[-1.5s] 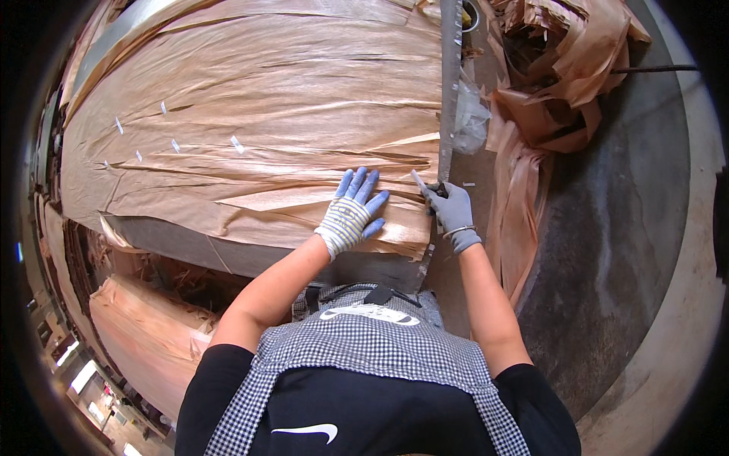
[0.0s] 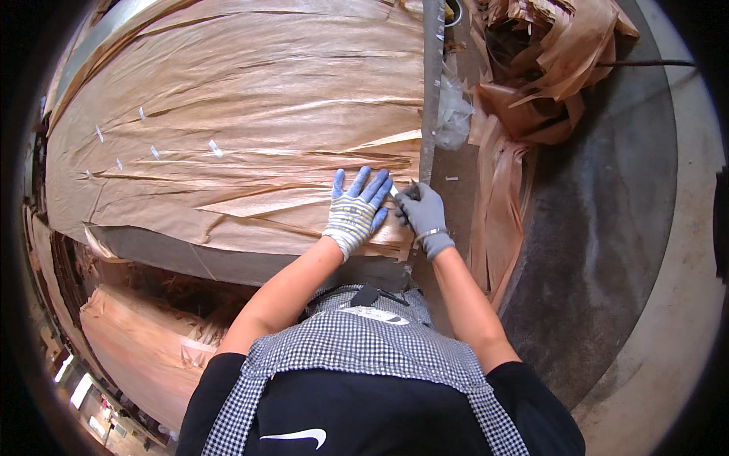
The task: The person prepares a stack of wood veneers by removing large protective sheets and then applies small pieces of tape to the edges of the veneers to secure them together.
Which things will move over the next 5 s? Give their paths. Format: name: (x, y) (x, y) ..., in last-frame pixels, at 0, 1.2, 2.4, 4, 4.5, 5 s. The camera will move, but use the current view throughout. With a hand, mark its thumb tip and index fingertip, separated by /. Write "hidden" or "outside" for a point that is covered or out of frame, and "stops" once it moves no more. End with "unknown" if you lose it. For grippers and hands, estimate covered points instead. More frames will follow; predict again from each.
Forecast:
black-handled knife: (413, 192) (433, 163) (401, 159) (312, 166) (334, 179) (373, 185)
short white tape strip: (395, 193) (411, 161) (389, 183) (289, 163) (315, 178) (361, 188)
left hand: (384, 211)/(388, 180) (388, 225)/(400, 196) (377, 184)/(381, 152) (277, 213)/(278, 183) (297, 197)/(297, 166) (310, 208)/(316, 185)
right hand: (397, 192)/(400, 196) (415, 162)/(418, 166) (387, 163)/(395, 169) (300, 170)/(307, 174) (315, 182)/(330, 182) (364, 187)/(368, 187)

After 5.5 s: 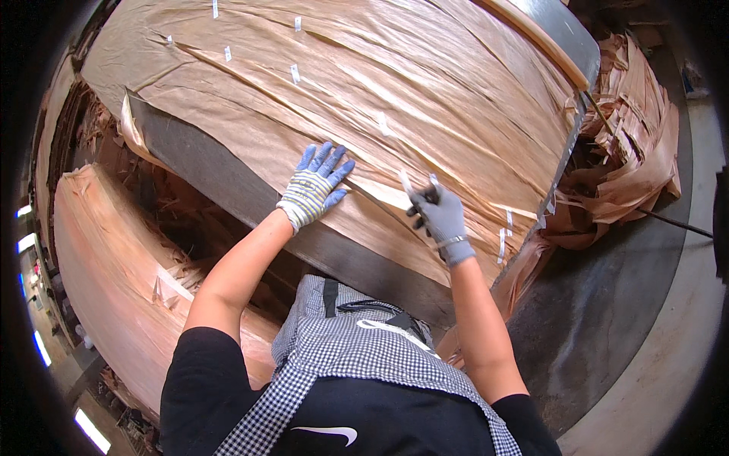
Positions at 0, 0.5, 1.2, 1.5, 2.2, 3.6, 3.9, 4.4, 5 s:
black-handled knife: (428, 199) (395, 182) (471, 276) (454, 258) (474, 293) (470, 270) (457, 265) (351, 176) (415, 264)
short white tape strip: (407, 182) (439, 213) (474, 249) (449, 253) (491, 263) hidden (446, 260) (314, 179) (323, 166)
left hand: (343, 191)/(351, 162) (370, 195)/(380, 169) (402, 246)/(421, 221) (406, 255)/(424, 230) (415, 268)/(433, 243) (427, 273)/(444, 256) (334, 195)/(341, 174) (303, 164)/(316, 143) (328, 170)/(338, 142)
right hand: (413, 194)/(415, 199) (382, 181)/(384, 185) (470, 253)/(468, 253) (446, 251)/(444, 252) (482, 261)/(478, 262) (467, 264)/(467, 263) (450, 261)/(448, 257) (333, 146)/(337, 153) (400, 259)/(408, 269)

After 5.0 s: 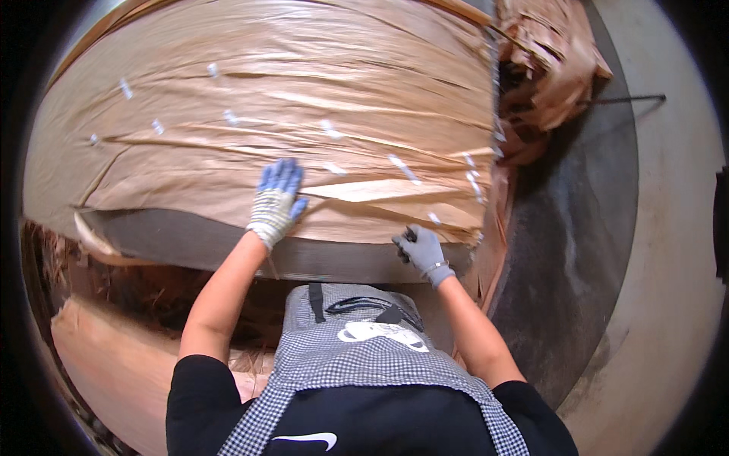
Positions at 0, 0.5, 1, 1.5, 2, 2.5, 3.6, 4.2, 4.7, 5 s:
black-handled knife: (408, 238) (487, 291) (527, 285) (548, 205) (556, 122) (533, 106) hidden (520, 124) (539, 213) (508, 167)
long white tape strip: hidden hidden (520, 129) (512, 125) (558, 130) (543, 102) (502, 49) (516, 141) (550, 232) (505, 212)
left hand: (296, 193)/(294, 163) (460, 187)/(464, 159) (492, 198)/(498, 178) (505, 148)/(500, 143) (549, 144)/(542, 144) (526, 110)/(519, 109) (468, 67)/(459, 61) (531, 136)/(516, 121) (531, 226)/(526, 227) (492, 222)/(477, 220)
right hand: (394, 240)/(404, 245) (483, 289)/(481, 289) (525, 283)/(523, 283) (542, 218)/(541, 217) (554, 125)/(552, 125) (536, 111)/(529, 111) (525, 45)/(525, 44) (522, 128)/(521, 123) (527, 214)/(518, 216) (492, 157)/(485, 155)

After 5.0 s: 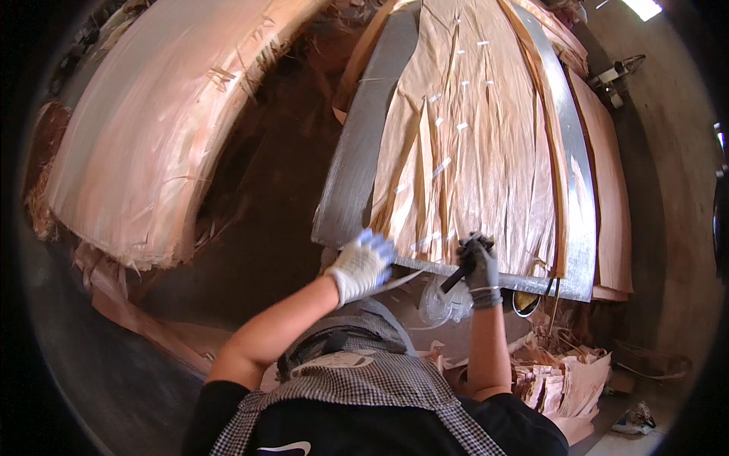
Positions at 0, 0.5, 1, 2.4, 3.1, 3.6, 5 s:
black-handled knife: (458, 275) (427, 163) (424, 172) (409, 178) (364, 214) (386, 217) (356, 285)
long white tape strip: (408, 277) (424, 208) (423, 216) (348, 102) (393, 244) hidden (352, 264)
narrow wood veneer strip: (354, 66) (354, 66) (354, 66) (330, 45) (368, 99) (382, 94) (359, 153)
left hand: (388, 274)/(392, 252) (389, 228)/(393, 205) (409, 170)/(417, 154) (284, 105)/(285, 109) (369, 162)/(374, 164) (379, 175)/(384, 176) (331, 225)/(357, 213)
right hand: (470, 238)/(468, 236) (417, 149)/(419, 156) (423, 168)/(427, 172) (407, 175)/(407, 175) (360, 203)/(359, 204) (380, 216)/(382, 215) (355, 276)/(354, 279)

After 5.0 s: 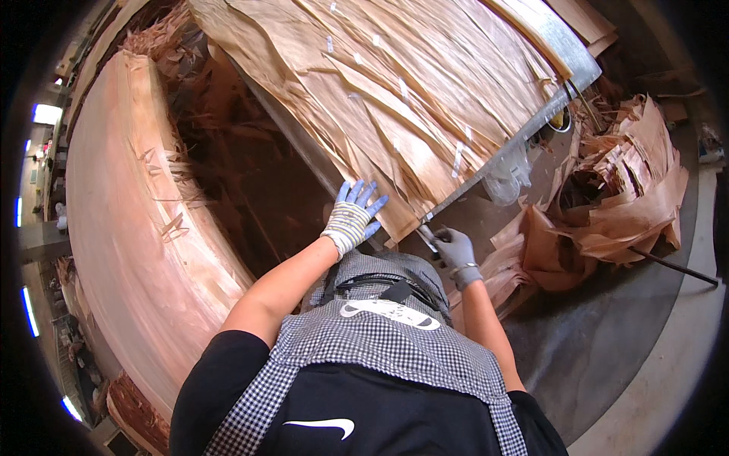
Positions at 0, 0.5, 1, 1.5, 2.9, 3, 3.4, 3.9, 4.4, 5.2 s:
black-handled knife: (440, 242) (437, 218) (434, 216) (443, 213) (435, 184) (424, 188) (410, 191) (448, 148) (355, 110) (347, 125)
long white tape strip: (426, 239) (429, 209) (424, 213) (430, 212) (426, 191) (435, 201) (436, 207) (447, 192) (424, 166) (409, 167)
narrow wood veneer strip: (325, 142) (329, 143) (302, 108) stops
left hand: (377, 225)/(384, 196) (378, 227)/(384, 198) (398, 244)/(405, 215) (412, 238)/(419, 216) (442, 227)/(422, 206) (442, 227)/(423, 206) (431, 221)/(410, 206) (406, 203)/(392, 188) (365, 154)/(345, 138) (352, 144)/(331, 126)
right hand: (432, 237)/(433, 238) (431, 211)/(428, 207) (428, 213)/(425, 207) (439, 216)/(436, 214) (425, 189)/(422, 188) (416, 195)/(415, 189) (409, 200)/(413, 190) (410, 145)/(413, 147) (346, 117)/(352, 118) (343, 135)/(335, 132)

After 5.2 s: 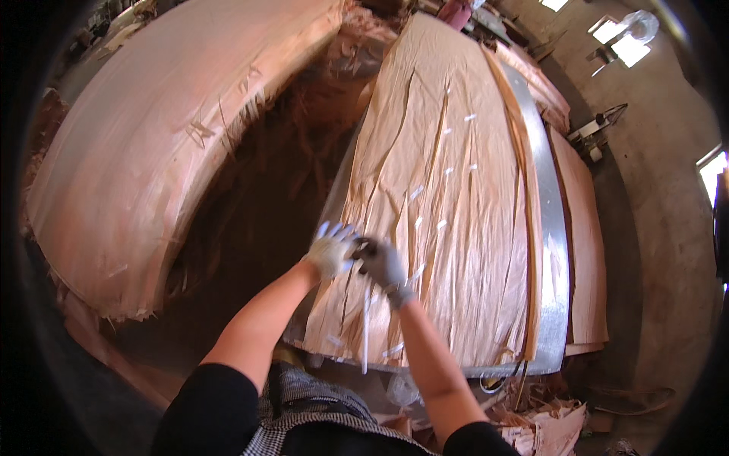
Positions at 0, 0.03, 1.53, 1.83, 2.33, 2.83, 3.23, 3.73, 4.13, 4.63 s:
black-handled knife: (366, 253) (357, 267) (345, 187) (365, 175) (370, 163) (382, 179) (386, 138) (389, 125) (402, 128) (356, 153)
long white tape strip: (367, 319) (361, 324) (319, 182) (353, 164) (368, 157) (355, 170) (376, 133) (375, 120) (377, 119) (334, 145)
left hand: (351, 263)/(355, 238) (341, 268)/(343, 242) (327, 151)/(342, 142) (382, 150)/(400, 143) (379, 156)/(400, 153) (374, 154)/(389, 162) (388, 107)/(401, 103) (396, 105)/(407, 107) (397, 102)/(405, 104) (360, 102)/(361, 120)
right hand: (356, 255)/(354, 247) (350, 270)/(346, 260) (350, 167)/(349, 168) (381, 158)/(378, 162) (392, 155)/(387, 161) (387, 176)/(383, 179) (400, 132)/(398, 136) (403, 116)/(399, 119) (409, 121)/(405, 124) (353, 147)/(353, 149)

